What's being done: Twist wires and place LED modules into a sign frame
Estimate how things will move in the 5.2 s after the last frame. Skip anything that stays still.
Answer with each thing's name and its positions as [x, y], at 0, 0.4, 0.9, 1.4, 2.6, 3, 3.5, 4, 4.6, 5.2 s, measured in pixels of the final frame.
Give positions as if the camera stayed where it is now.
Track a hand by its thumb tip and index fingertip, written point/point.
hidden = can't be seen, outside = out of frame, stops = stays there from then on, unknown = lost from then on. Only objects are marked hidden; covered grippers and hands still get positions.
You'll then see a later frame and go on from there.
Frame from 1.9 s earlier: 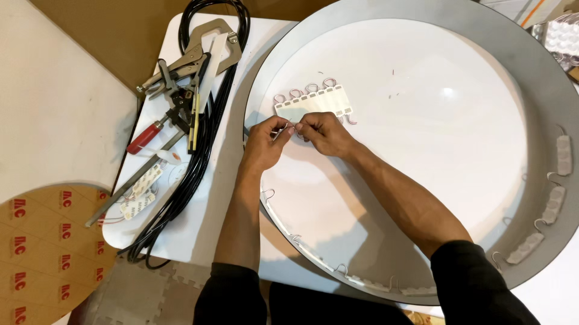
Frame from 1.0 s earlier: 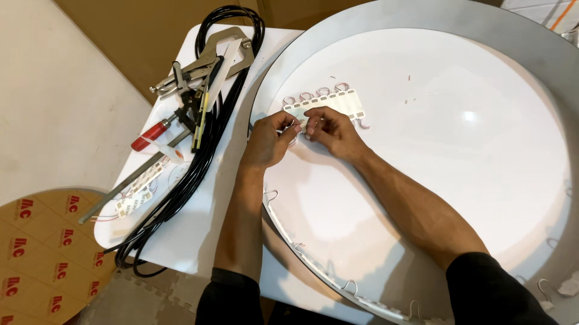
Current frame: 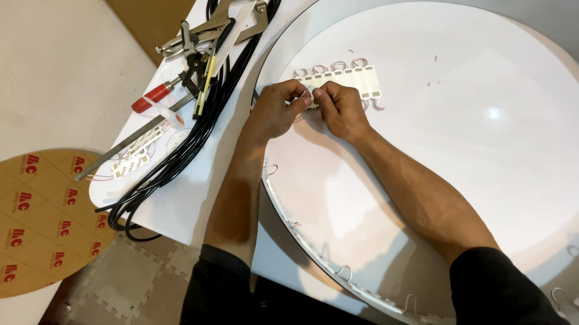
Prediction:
white LED module string with red-white wires: [338, 85] [339, 88] [331, 90] [330, 87] [334, 87] [335, 86] [334, 87] [334, 86] [330, 88] [326, 92]
right hand: [317, 91]/[316, 106] [314, 97]/[314, 100] [318, 99]/[318, 84] [312, 97]/[313, 112] [312, 98]/[311, 90] [321, 81]/[320, 104] [317, 88]/[317, 108] [316, 88]/[317, 106] [312, 95]/[316, 112] [312, 101]/[308, 98]

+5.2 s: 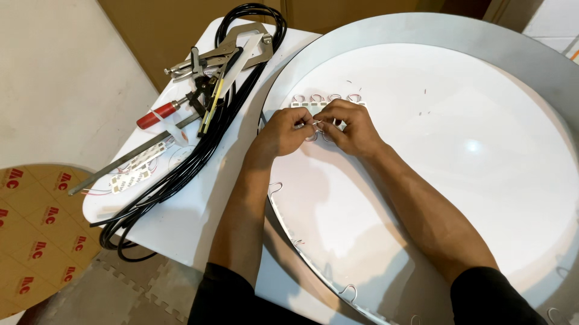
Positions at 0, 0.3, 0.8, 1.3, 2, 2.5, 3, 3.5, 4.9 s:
right hand: [319, 123]/[316, 121] [319, 123]/[318, 127] [322, 124]/[322, 117] [318, 121]/[319, 130] [318, 119]/[317, 125] [323, 109]/[323, 128] [313, 123]/[312, 124] [325, 110]/[327, 126] [311, 121]/[314, 127]

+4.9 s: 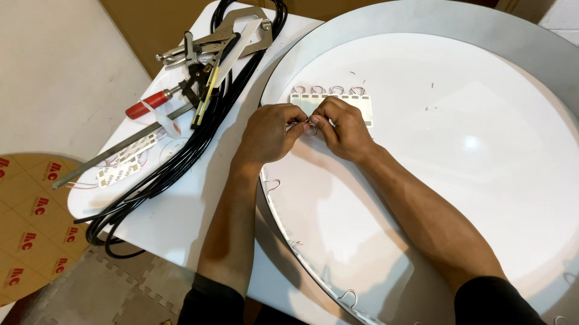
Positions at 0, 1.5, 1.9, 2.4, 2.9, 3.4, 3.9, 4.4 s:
left hand: [306, 125]/[307, 127] [303, 124]/[307, 125] [304, 126]/[305, 128] [302, 124]/[305, 125] [302, 122]/[303, 124] [301, 122]/[303, 123] [302, 121]/[299, 123] [299, 122]/[292, 121]
right hand: [312, 115]/[314, 122] [318, 120]/[316, 114] [310, 112]/[317, 125] [318, 128]/[314, 111] [314, 120]/[316, 119] [319, 116]/[318, 104] [312, 115]/[311, 116] [311, 115]/[312, 136]

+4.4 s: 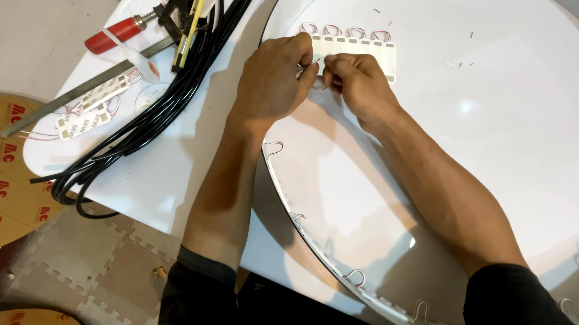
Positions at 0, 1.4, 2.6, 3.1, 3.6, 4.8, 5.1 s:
left hand: [310, 67]/[303, 65] [318, 71]/[308, 74] [320, 72]/[309, 73] [321, 74]/[309, 76] [320, 72]/[311, 74] [294, 23]/[294, 26] [274, 68]/[282, 59]
right hand: [328, 58]/[327, 87] [343, 69]/[347, 53] [330, 62]/[327, 60] [341, 42]/[345, 68] [332, 60]/[339, 74] [307, 91]/[313, 62] [305, 91]/[308, 67]

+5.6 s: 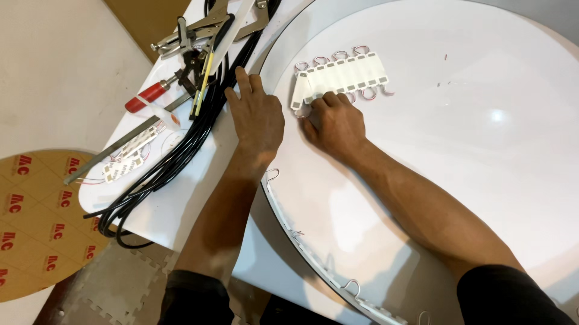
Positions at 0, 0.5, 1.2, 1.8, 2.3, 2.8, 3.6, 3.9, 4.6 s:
left hand: [268, 112]/[266, 115] [274, 117]/[274, 113] [270, 119]/[269, 116] [265, 117]/[264, 111] [269, 118]/[273, 93] [265, 119]/[269, 98] [264, 117]/[269, 101] [266, 117]/[271, 100] [263, 117]/[266, 96]
right hand: [307, 120]/[315, 109] [292, 125]/[290, 105] [275, 112]/[275, 115] [284, 108]/[286, 117] [281, 107]/[283, 114] [278, 117]/[274, 104] [280, 114]/[282, 100] [271, 109]/[270, 108] [281, 103]/[288, 114]

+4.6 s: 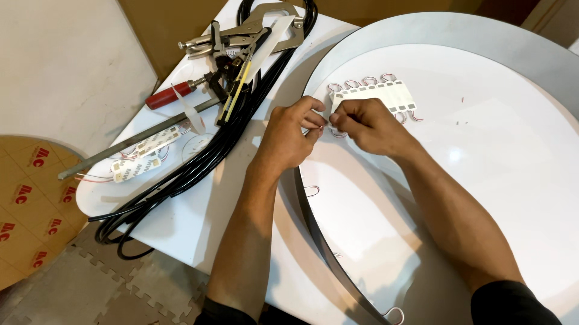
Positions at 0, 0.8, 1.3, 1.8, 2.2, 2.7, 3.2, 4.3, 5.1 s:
right hand: [337, 121]/[341, 132] [330, 123]/[336, 135] [331, 128]/[337, 138] [327, 125]/[328, 126] [330, 123]/[334, 136] [333, 122]/[330, 121] [330, 126]/[334, 131] [332, 127]/[335, 128] [331, 120]/[339, 138]

